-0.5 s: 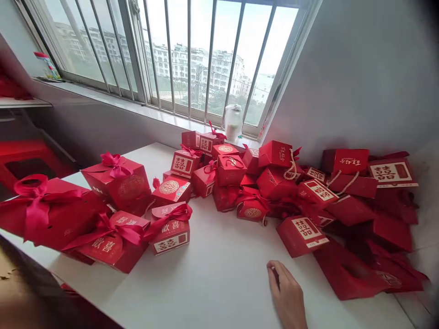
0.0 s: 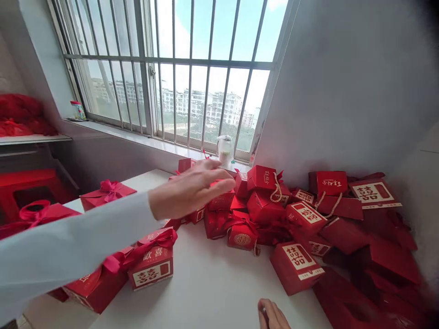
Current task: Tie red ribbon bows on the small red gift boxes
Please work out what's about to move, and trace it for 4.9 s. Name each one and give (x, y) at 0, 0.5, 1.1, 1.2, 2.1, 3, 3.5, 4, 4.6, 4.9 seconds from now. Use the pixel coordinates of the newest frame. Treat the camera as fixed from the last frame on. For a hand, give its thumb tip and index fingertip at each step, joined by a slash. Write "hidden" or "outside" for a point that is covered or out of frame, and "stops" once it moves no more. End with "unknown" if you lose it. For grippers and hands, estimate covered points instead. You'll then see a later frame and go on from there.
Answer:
red gift box with cream label and ribbon: (296, 267) (296, 267) (295, 258) (294, 257) (267, 256) (258, 264) (257, 260) stops
left hand: (235, 181)/(233, 176) (267, 235)/(270, 241) (251, 217)/(253, 221) (250, 218)/(252, 222) (252, 257)/(258, 240) (268, 241)/(255, 241) (261, 226)/(255, 228) (255, 241)/(257, 228) (259, 231)/(262, 235) (260, 230)/(263, 233)

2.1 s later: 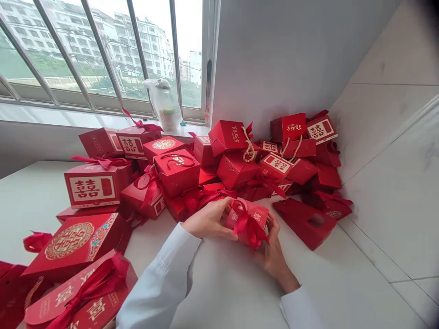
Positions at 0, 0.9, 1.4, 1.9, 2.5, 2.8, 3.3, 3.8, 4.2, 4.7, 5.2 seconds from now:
red gift box with cream label and ribbon: (248, 222) (243, 235) (240, 232) stops
left hand: (240, 237)/(239, 214) (250, 210)/(236, 216) (239, 197)/(232, 201) (236, 216)/(234, 200) (237, 204)/(242, 206) (240, 203)/(243, 204) (245, 199)/(245, 200) (247, 197)/(247, 199) (244, 197)/(245, 196) (244, 199)/(245, 196) (242, 211)/(246, 195)
right hand: (245, 245)/(265, 213) (261, 214)/(253, 213) (248, 212)/(250, 216) (251, 214)/(250, 209) (244, 212)/(244, 212) (245, 211)/(246, 218) (244, 207)/(244, 218) (242, 207)/(237, 211) (246, 205)/(243, 210) stops

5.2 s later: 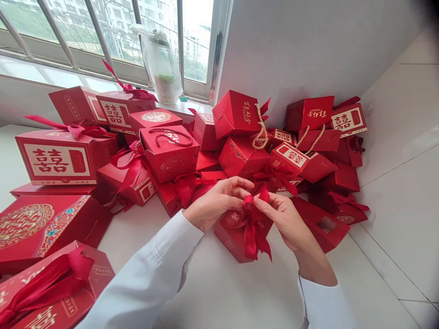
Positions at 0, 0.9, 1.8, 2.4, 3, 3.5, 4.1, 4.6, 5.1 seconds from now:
red gift box with cream label and ribbon: (241, 232) (244, 234) (245, 231) (252, 239) (252, 236) (252, 233) (252, 224) (257, 227) (246, 231)
left hand: (248, 207)/(254, 189) (236, 203)/(254, 193) (238, 197)/(250, 195) (262, 224)/(260, 222) (225, 217)/(234, 225) (232, 269)/(237, 231) (227, 213)/(251, 200) (246, 215)/(238, 215) (240, 195)/(243, 194)
right hand: (254, 198)/(252, 207) (248, 206)/(244, 204) (262, 204)/(260, 206) (265, 209)/(268, 215) (273, 219)/(269, 215) (272, 246)/(259, 194) (253, 244)/(261, 208) (268, 204)/(270, 193) (272, 219)/(263, 216)

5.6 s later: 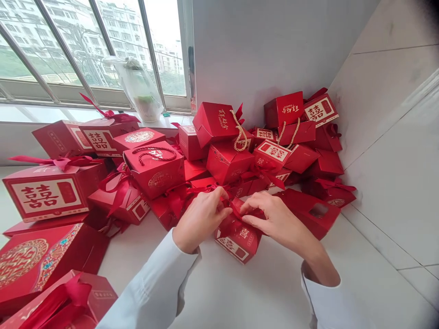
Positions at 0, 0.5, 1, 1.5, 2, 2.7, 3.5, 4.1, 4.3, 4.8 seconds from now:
left hand: (229, 208)/(229, 206) (232, 200)/(236, 194) (232, 200)/(235, 193) (233, 226)/(222, 223) (226, 229)/(225, 221) (222, 217)/(218, 224) (217, 218)/(214, 225) (216, 215)/(212, 222) (216, 214)/(213, 223) (210, 214)/(209, 222)
right hand: (246, 216)/(241, 219) (240, 216)/(246, 221) (247, 215)/(248, 221) (248, 217)/(247, 222) (249, 216)/(250, 223) (248, 218)/(248, 221) (271, 209)/(262, 207) (263, 222)/(264, 225) (270, 221)/(269, 225) (263, 217)/(268, 224)

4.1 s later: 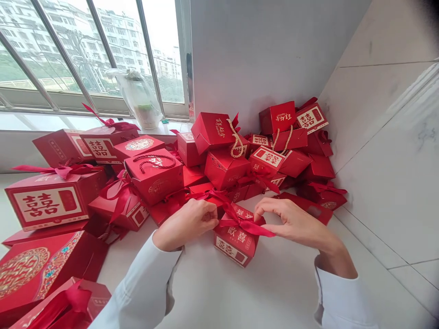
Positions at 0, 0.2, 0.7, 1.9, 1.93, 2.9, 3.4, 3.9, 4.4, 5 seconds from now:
red gift box with cream label and ribbon: (237, 236) (237, 235) (236, 230) (239, 227) (239, 227) (239, 232) stops
left hand: (214, 220)/(211, 227) (214, 219)/(211, 228) (209, 220)/(207, 227) (226, 213)/(220, 216) (228, 213)/(223, 217) (237, 222)/(244, 223) (232, 215)/(234, 211) (226, 204)/(237, 204) (225, 206)/(236, 202) (225, 203)/(235, 207)
right hand: (258, 226)/(260, 229) (266, 225)/(264, 229) (259, 221)/(264, 228) (267, 215)/(258, 214) (266, 216)/(260, 217) (260, 235)/(273, 239) (255, 241)/(274, 249) (256, 239)/(275, 245) (259, 244)/(280, 251) (261, 209)/(259, 213)

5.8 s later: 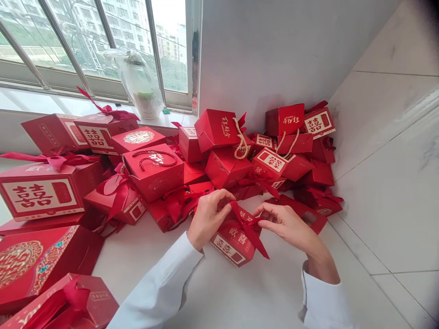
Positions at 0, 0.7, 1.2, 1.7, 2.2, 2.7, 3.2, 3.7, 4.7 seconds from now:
right hand: (260, 221)/(255, 221) (256, 218)/(256, 223) (258, 221)/(250, 223) (251, 224)/(255, 231) (240, 226)/(241, 228) (240, 224)/(243, 230) (240, 224)/(241, 231) (254, 220)/(260, 232) (251, 245)/(270, 253)

